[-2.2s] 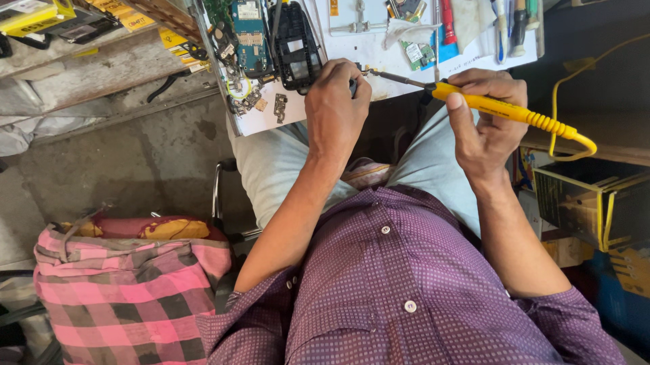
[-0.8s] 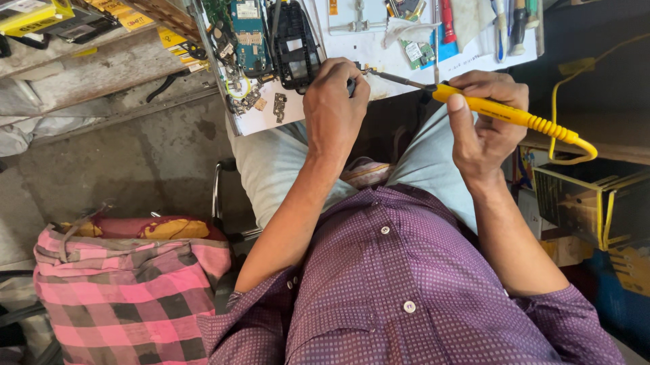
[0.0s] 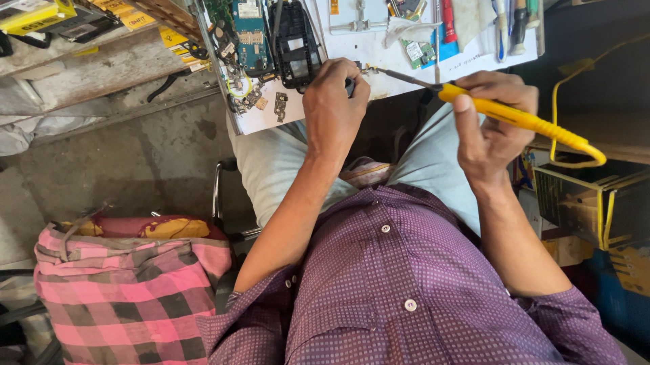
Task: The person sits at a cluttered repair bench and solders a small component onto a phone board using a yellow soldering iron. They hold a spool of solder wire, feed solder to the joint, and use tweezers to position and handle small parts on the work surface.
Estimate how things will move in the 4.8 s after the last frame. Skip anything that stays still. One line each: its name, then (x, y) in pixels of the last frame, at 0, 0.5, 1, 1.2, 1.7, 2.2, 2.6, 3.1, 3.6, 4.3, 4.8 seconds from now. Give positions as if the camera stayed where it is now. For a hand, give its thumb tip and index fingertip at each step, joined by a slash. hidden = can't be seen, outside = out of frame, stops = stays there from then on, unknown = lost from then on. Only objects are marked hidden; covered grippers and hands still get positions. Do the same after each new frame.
yellow soldering iron: (494, 108) (508, 107) (497, 103) (506, 101) (535, 108) (490, 103) (479, 107) (521, 98) (542, 106) (502, 115) (481, 114)
spool of solder wire: (349, 87) (336, 89) (343, 99) (341, 103) (363, 139) (390, 160) (387, 154) (348, 106) (347, 94) (357, 89) (358, 88)
left hand: (359, 78)/(354, 77) (352, 79)/(346, 75) (358, 92)/(353, 87) (357, 93)/(352, 89) (373, 108)/(377, 111) (415, 134)/(414, 134) (416, 143)/(412, 142) (367, 100)/(363, 93) (364, 83)/(359, 79) (367, 78)/(364, 80) (368, 77)/(363, 79)
right hand: (460, 94)/(485, 91) (478, 93)/(500, 92) (464, 92)/(486, 90) (478, 90)/(499, 91) (512, 102)/(530, 89) (434, 139)/(473, 124) (431, 140)/(463, 134) (493, 118)/(505, 98) (511, 100)/(541, 87) (472, 104)/(495, 98) (449, 106)/(470, 99)

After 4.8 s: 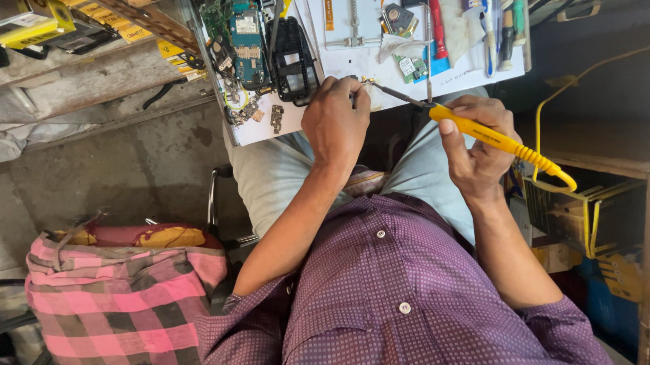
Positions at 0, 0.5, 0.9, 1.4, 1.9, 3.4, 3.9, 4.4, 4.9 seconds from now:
yellow soldering iron: (471, 128) (467, 125) (465, 124) (456, 97) (452, 61) (519, 116) (551, 123) (556, 136) (496, 128)
spool of solder wire: (352, 100) (354, 98) (354, 98) (356, 99) (356, 99) (344, 103) (345, 167) (355, 151) (386, 137)
left hand: (362, 90)/(357, 92) (362, 90)/(357, 93) (362, 89)/(357, 93) (362, 90)/(357, 94) (363, 90)/(357, 93) (359, 89)/(351, 90) (337, 121)/(350, 133) (333, 117)/(350, 117) (374, 117)/(366, 85)
right hand: (441, 120)/(461, 113) (437, 118)/(457, 110) (436, 116)/(456, 110) (413, 93)/(435, 88) (410, 74)/(427, 60) (492, 100)/(512, 102) (534, 109)/(554, 109) (534, 124)/(557, 111) (445, 142)/(478, 133)

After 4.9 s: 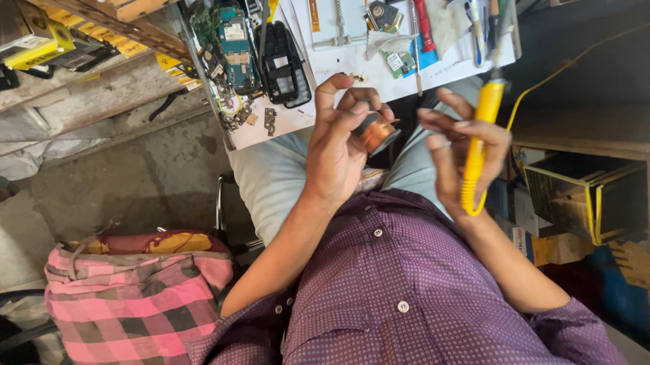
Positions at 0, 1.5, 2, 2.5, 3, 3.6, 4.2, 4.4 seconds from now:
yellow soldering iron: (485, 117) (435, 136) (458, 115) (456, 115) (446, 123) (436, 126) (507, 114) (529, 113)
spool of solder wire: (376, 133) (386, 123) (376, 155) (354, 155) (351, 154) (357, 167) (326, 113) (330, 107)
left hand: (362, 114)/(353, 82) (376, 107)/(371, 98) (408, 165)/(400, 132) (382, 144)/(380, 141) (376, 144)/(375, 141) (387, 156)/(385, 147) (343, 98)/(339, 95) (346, 90)/(342, 89)
right hand: (436, 135)/(467, 123) (392, 157)/(420, 154) (407, 143)/(447, 126) (415, 134)/(450, 122) (403, 146)/(431, 137) (410, 143)/(424, 141) (491, 119)/(505, 91) (521, 120)/(526, 90)

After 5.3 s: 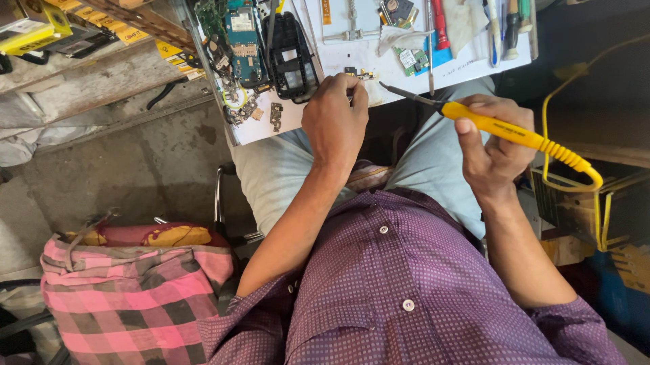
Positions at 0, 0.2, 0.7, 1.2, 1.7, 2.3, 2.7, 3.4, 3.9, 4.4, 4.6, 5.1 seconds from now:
yellow soldering iron: (486, 124) (476, 125) (468, 122) (466, 118) (467, 112) (470, 103) (470, 107) (491, 107) (517, 106) (500, 104) (501, 102) (527, 110)
spool of solder wire: (349, 97) (351, 94) (352, 93) (352, 93) (351, 93) (348, 95) (348, 94) (346, 95) (333, 99) (341, 106) (343, 112) (323, 105)
left hand: (358, 85)/(354, 88) (358, 84)/(354, 88) (360, 83)/(354, 87) (360, 82)/(354, 87) (360, 83)/(354, 86) (359, 85)/(353, 85) (359, 85)/(353, 84) (359, 84)/(352, 84) (353, 89)/(347, 87) (356, 103)/(349, 100) (359, 108)/(353, 106) (348, 92)/(346, 95)
right hand: (459, 118)/(483, 107) (445, 117)/(467, 109) (438, 116)/(460, 106) (437, 111)/(456, 101) (434, 104)/(452, 99) (432, 101)/(450, 95) (434, 102)/(450, 97) (468, 99)/(481, 94) (496, 96)/(505, 95) (476, 97)/(488, 90) (476, 95)/(487, 91) (514, 102)/(520, 98)

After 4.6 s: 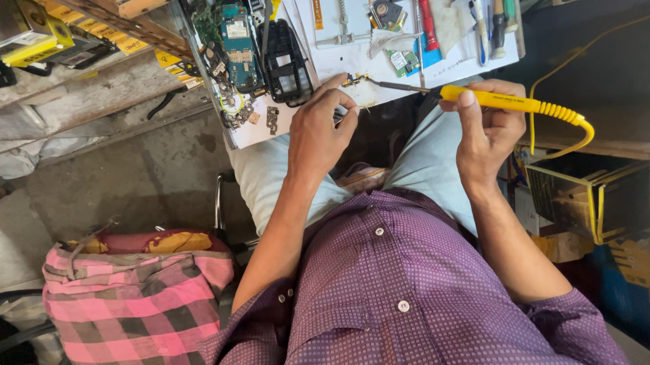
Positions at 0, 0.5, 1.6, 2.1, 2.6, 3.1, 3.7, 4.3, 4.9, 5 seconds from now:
yellow soldering iron: (492, 99) (516, 107) (498, 121) (475, 128) (466, 130) (461, 130) (456, 127) (455, 122) (443, 109) (440, 104)
spool of solder wire: (338, 115) (318, 108) (329, 95) (331, 92) stops
left hand: (353, 110)/(347, 108) (342, 95)/(340, 98) (346, 82)/(346, 87) stops
right hand: (466, 94)/(477, 90) (504, 99)/(510, 95) (482, 115)/(496, 109) (454, 121)/(475, 113) (439, 122)/(456, 115) (433, 123)/(450, 114) (428, 122)/(444, 114) (427, 117)/(443, 108) (408, 110)/(419, 96) (404, 106)/(415, 90)

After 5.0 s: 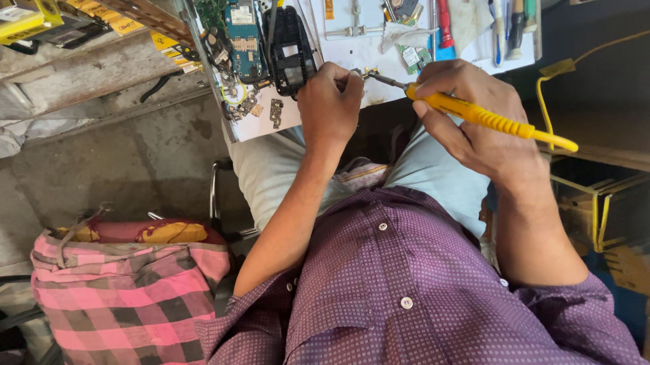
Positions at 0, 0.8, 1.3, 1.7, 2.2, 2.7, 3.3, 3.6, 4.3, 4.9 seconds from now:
yellow soldering iron: (454, 106) (443, 79) (432, 56) (428, 35) (429, 31) (435, 46) (495, 109) (526, 106) (500, 116) (511, 130)
spool of solder wire: (340, 85) (342, 86) (340, 86) (340, 87) (340, 87) (339, 87) (336, 90) (328, 92) (335, 90) (333, 104)
left hand: (355, 74)/(350, 84) (356, 76)/(350, 82) (356, 76)/(349, 81) (358, 78)/(350, 82) (358, 78)/(350, 83) (356, 80)/(349, 81) (354, 80)/(349, 83) (348, 78)/(346, 84) (354, 79)/(349, 84) (360, 95)/(357, 101)
right hand: (416, 106)/(430, 91) (396, 86)/(413, 69) (392, 72)/(405, 57) (393, 66)/(400, 45) (391, 63)/(399, 44) (396, 72)/(408, 52) (457, 99)/(477, 90) (495, 93)/(517, 85) (470, 107)/(489, 103) (484, 118)/(511, 111)

